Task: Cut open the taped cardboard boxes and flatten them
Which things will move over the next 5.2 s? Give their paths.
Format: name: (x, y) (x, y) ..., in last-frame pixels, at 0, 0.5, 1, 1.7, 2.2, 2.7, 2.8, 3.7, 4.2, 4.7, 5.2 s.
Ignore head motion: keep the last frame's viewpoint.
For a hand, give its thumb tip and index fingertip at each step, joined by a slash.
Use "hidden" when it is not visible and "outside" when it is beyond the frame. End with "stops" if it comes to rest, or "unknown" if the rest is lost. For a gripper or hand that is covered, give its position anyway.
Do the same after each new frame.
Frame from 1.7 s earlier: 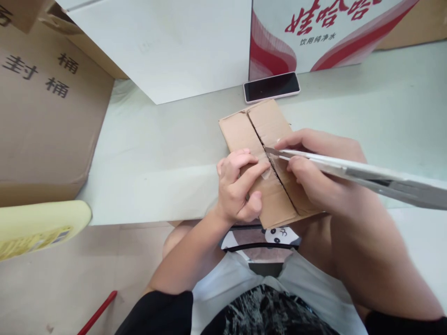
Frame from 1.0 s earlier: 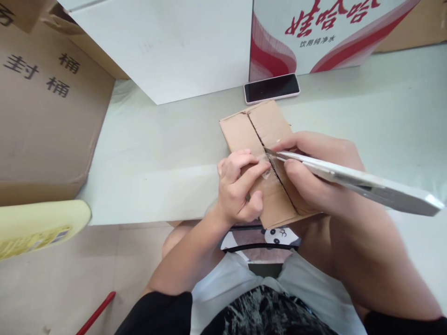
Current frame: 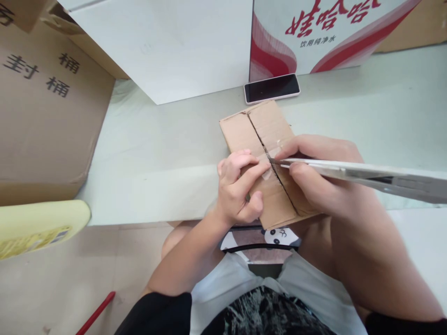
left hand: (260, 192)/(271, 168) (261, 193)/(272, 168) (260, 193)/(272, 168) (260, 193)/(271, 169) (261, 194)/(270, 169) (260, 193)/(271, 169) (260, 193)/(270, 169) (261, 192)/(265, 172) (244, 177)/(223, 176) (242, 174)/(221, 176) (268, 178)/(265, 172)
right hand: (291, 167)/(280, 168) (292, 168)/(283, 174) (292, 169)/(289, 178) (293, 172)/(294, 178) (296, 173)/(297, 181) (296, 174)/(298, 185) (296, 175)/(299, 186) (304, 167)/(290, 171) (299, 165)/(288, 173) (300, 165)/(285, 172) (290, 166)/(286, 180)

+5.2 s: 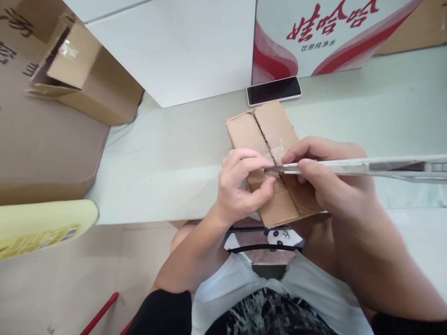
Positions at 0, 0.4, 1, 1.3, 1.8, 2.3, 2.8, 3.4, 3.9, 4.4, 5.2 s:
left hand: (272, 175)/(269, 169) (268, 169)/(270, 174) (237, 148)/(234, 154) (244, 149)/(241, 150) (239, 149)/(244, 146) (235, 152)/(244, 145) (236, 150)/(242, 151) (243, 154)/(238, 157) (242, 153)/(237, 155) (245, 154)/(229, 149) (248, 147)/(231, 150)

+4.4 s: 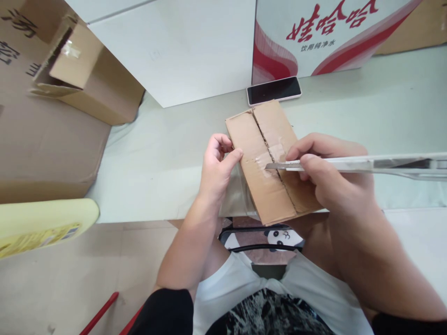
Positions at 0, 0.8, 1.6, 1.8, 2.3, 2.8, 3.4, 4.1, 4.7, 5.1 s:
white utility knife: (360, 165) (363, 165) (361, 165) (363, 165) (408, 170) (310, 153) (324, 153) (335, 171) (301, 179) (302, 179)
small taped cardboard box: (273, 163) (274, 162) (273, 162) (272, 161) (272, 160) (248, 135) (254, 133) (279, 140) (250, 147) (249, 147)
left hand: (244, 153)/(228, 148) (247, 146)/(231, 150) (246, 142)/(230, 151) (221, 128)/(228, 149) (251, 144)/(231, 138) (196, 129)/(208, 136) (222, 139)/(226, 142) (234, 151)/(224, 123) (232, 163)/(245, 150) (237, 163)/(252, 148)
right hand: (298, 160)/(289, 170) (298, 158)/(291, 170) (296, 159)/(290, 170) (294, 160)/(290, 173) (313, 142)/(309, 132) (284, 145)/(292, 132) (290, 145)/(299, 127) (289, 166)/(294, 144) (266, 172)/(263, 159) (268, 173)/(264, 159)

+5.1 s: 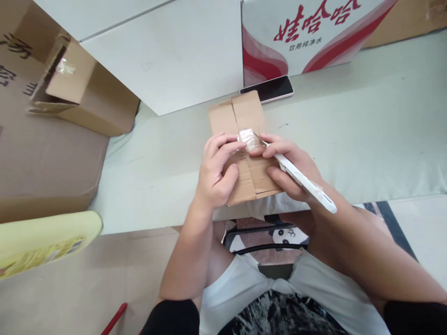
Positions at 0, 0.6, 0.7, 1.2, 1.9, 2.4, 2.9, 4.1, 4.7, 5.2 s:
white utility knife: (299, 177) (301, 172) (306, 168) (286, 160) (306, 151) (317, 150) (355, 139) (301, 145) (321, 140) (333, 139)
small taped cardboard box: (244, 149) (241, 147) (239, 143) (248, 140) (238, 120) (232, 114) (229, 122) (227, 137) (235, 134) (238, 146)
left hand: (234, 165)/(248, 149) (235, 175)/(241, 150) (243, 191)/(233, 142) (263, 196)/(229, 136) (193, 155)/(194, 139) (229, 159)/(224, 139) (211, 151)/(198, 129) (200, 157)/(207, 147) (205, 153)/(202, 141) (190, 155)/(196, 155)
right hand: (266, 173)/(260, 161) (268, 171)/(272, 150) (274, 158)/(282, 141) (258, 162)/(268, 145) (280, 137)/(294, 131) (284, 141)/(299, 127) (324, 114)/(320, 119) (275, 156)/(284, 141) (292, 126)/(311, 125) (292, 130)/(309, 130)

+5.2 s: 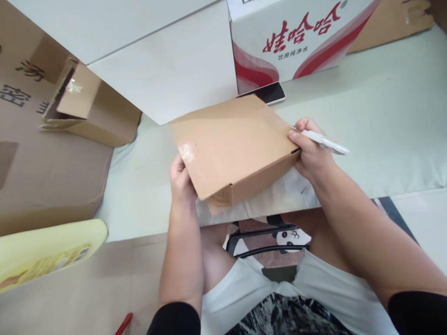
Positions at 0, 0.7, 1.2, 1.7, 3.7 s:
white utility knife: (322, 140) (311, 151) (326, 144) (333, 133) outside
small taped cardboard box: (234, 151) (231, 155) (251, 188) (248, 169) (394, 9)
left hand: (188, 161)/(195, 161) (178, 148)/(187, 150) (203, 154)/(207, 165) (197, 154)/(200, 150) (197, 146)/(202, 155)
right hand: (283, 134)/(300, 133) (281, 138)/(298, 136) (279, 138)/(289, 139) (289, 128)/(290, 134) (419, 83)/(423, 73)

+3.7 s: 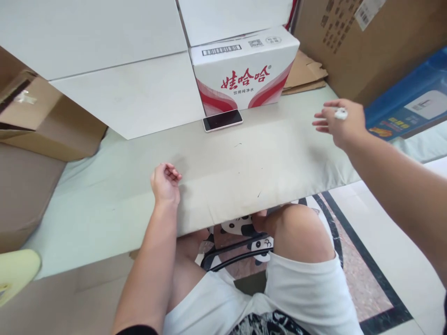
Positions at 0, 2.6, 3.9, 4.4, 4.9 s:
white utility knife: (340, 114) (234, 187) (236, 173) (246, 174) (248, 162)
oblong cardboard box with notched flaps: (49, 119) (180, 169) (181, 175) (180, 138) (218, 161)
left hand: (163, 160)/(168, 168) (113, 165)/(124, 165) (142, 165)/(150, 157) unknown
right hand: (316, 118)/(316, 113) (214, 183)/(229, 180) (219, 170)/(229, 170) (221, 170)/(231, 157) (229, 155)/(241, 150)

